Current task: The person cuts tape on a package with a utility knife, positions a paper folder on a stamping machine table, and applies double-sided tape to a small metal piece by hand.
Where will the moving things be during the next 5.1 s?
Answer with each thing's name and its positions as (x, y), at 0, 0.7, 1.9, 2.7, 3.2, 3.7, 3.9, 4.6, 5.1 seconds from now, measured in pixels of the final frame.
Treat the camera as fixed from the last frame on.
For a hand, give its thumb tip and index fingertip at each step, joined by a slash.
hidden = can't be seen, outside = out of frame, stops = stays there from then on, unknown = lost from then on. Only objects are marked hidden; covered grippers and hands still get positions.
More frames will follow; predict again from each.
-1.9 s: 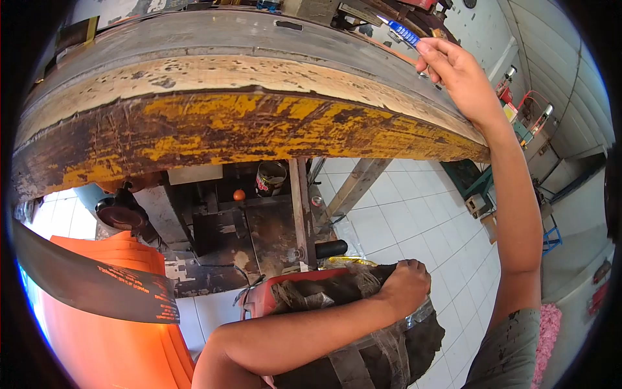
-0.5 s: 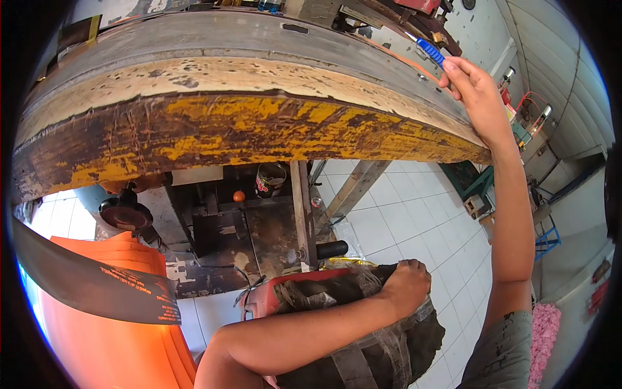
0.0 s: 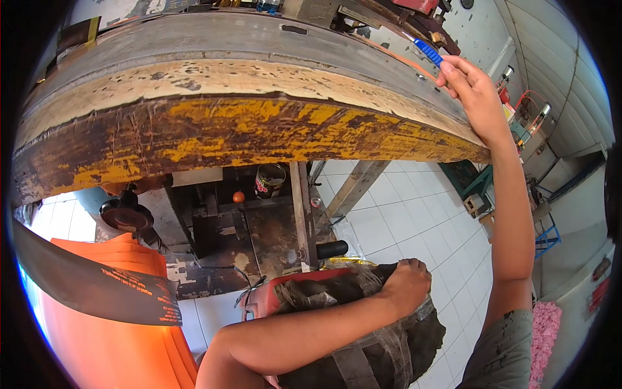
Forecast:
blue utility knife: (436, 59) (444, 66) (444, 69) (462, 81) (482, 82) (470, 86) (458, 84) (443, 66) (434, 59)
right hand: (444, 65)/(435, 68) (450, 70)/(443, 76) (450, 72)/(442, 77) (468, 83)/(464, 88) (489, 86)/(483, 89) (469, 89)/(468, 85) (463, 88)/(458, 83) (447, 70)/(439, 74) (438, 64)/(430, 71)

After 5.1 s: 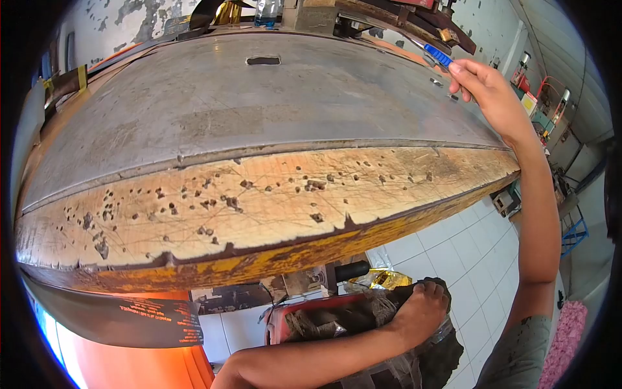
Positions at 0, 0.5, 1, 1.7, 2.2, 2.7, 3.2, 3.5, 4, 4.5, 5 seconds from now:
blue utility knife: (447, 62) (396, 42) (395, 40) (415, 48) (396, 40) (397, 41) (444, 65) stops
right hand: (452, 69)/(445, 77) (405, 51)/(405, 61) (403, 50)/(402, 59) (418, 58)/(417, 69) (404, 50)/(407, 66) (403, 50)/(402, 63) (450, 73)/(443, 84) (452, 75)/(447, 83) (448, 70)/(443, 83) stops

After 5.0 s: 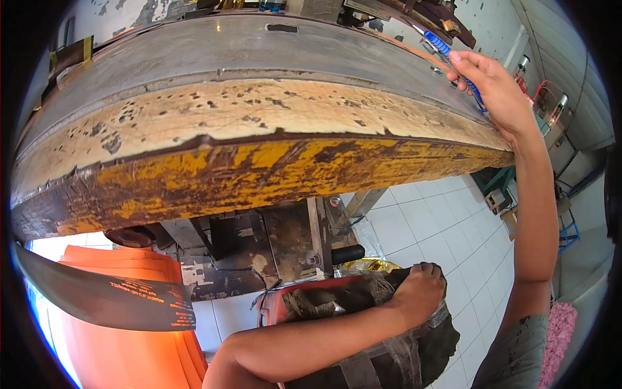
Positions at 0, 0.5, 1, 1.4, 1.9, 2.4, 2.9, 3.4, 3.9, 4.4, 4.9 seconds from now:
blue utility knife: (446, 52) (444, 50) (450, 50) (451, 43) (447, 44) (447, 49) (467, 60) (494, 79) (490, 90) stops
left hand: (433, 303)/(429, 284) (431, 302)/(429, 285) (436, 303)/(430, 284) (434, 303)/(430, 285) (434, 302)/(430, 285) (435, 304)/(429, 286) (435, 304)/(429, 286) (437, 302)/(431, 284) (426, 304)/(419, 282) (435, 304)/(433, 276) (444, 302)/(444, 275)
right hand: (450, 54)/(444, 68) (448, 54)/(442, 67) (455, 55)/(450, 70) (456, 49)/(453, 46) (447, 50)/(456, 55) (450, 51)/(453, 58) (469, 61)/(475, 80) (495, 85)/(497, 79) (494, 96)/(495, 92) (495, 98)/(492, 96) (494, 97)/(493, 99)

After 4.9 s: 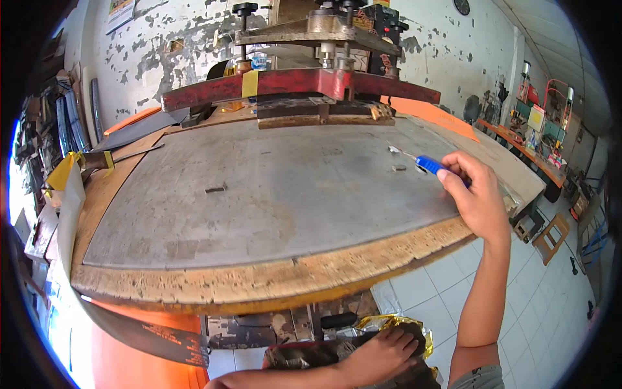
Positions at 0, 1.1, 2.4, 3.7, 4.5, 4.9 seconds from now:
blue utility knife: (436, 169) (446, 170) (430, 179) (376, 148) (452, 162) (453, 184)
left hand: (408, 369)/(413, 344) (220, 144)/(223, 132) (222, 318)/(194, 283) (197, 304)/(187, 273) (207, 306)/(191, 283) (208, 310)/(192, 288)
right hand: (442, 174)/(446, 172) (450, 174)/(450, 173) (436, 178)/(441, 178) (390, 149)/(402, 145) (450, 166)/(466, 159) (443, 153)/(449, 148)

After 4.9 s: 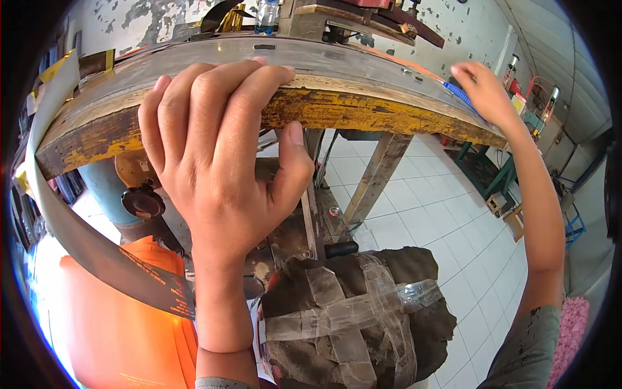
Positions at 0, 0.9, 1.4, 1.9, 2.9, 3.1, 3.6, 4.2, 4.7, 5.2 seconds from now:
blue utility knife: (461, 95) (461, 95) (461, 95) (461, 95) (401, 40) (387, 40) (469, 73) (459, 96) stops
red stool with taped foam cushion: (358, 315) (358, 315) (358, 315) (358, 315) (358, 315) (358, 315) (358, 315) (358, 315) (358, 315) (373, 341)
left hand: (272, 126)/(276, 72) (275, 131)/(279, 72) (274, 129)/(280, 75) (273, 129)/(277, 79) (270, 130)/(282, 77) (267, 127)/(281, 75) (258, 129)/(273, 74) (281, 141)/(279, 70) (381, 274)/(356, 229) (395, 309)/(357, 289)
right hand: (455, 66)/(456, 70) (463, 47)/(436, 40) (448, 39)/(416, 28) (504, 61)/(494, 67) (416, 49)/(415, 48) (398, 50)/(400, 47) (480, 81)/(480, 80) (471, 100)/(469, 92) (474, 93)/(471, 82) (470, 93)/(467, 83)

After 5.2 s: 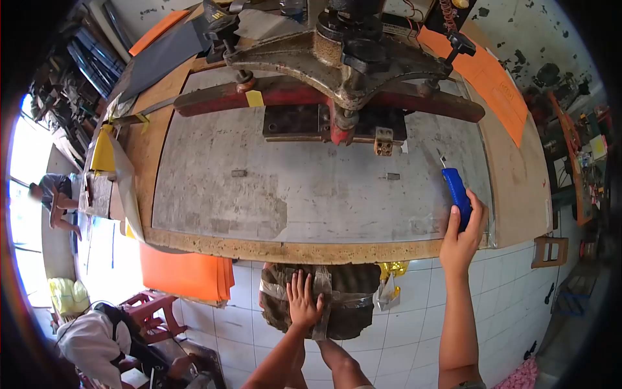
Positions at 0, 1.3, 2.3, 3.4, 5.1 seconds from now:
blue utility knife: (457, 194) (324, 340) (362, 280) (228, 299) (80, 158)
red stool with taped foam cushion: (319, 299) (318, 322) (320, 283) hidden hidden
orange paper folder: (486, 83) (486, 83) (486, 83) (486, 83) (494, 134)
left hand: (322, 295)/(308, 275) (312, 364)/(316, 334) (327, 293)/(329, 275) (227, 319)/(246, 309) (224, 53)/(233, 47)
right hand: (458, 207)/(469, 191) (312, 352)/(324, 338) (358, 283)/(362, 268) (371, 313)/(370, 303) (506, 200)/(505, 196)

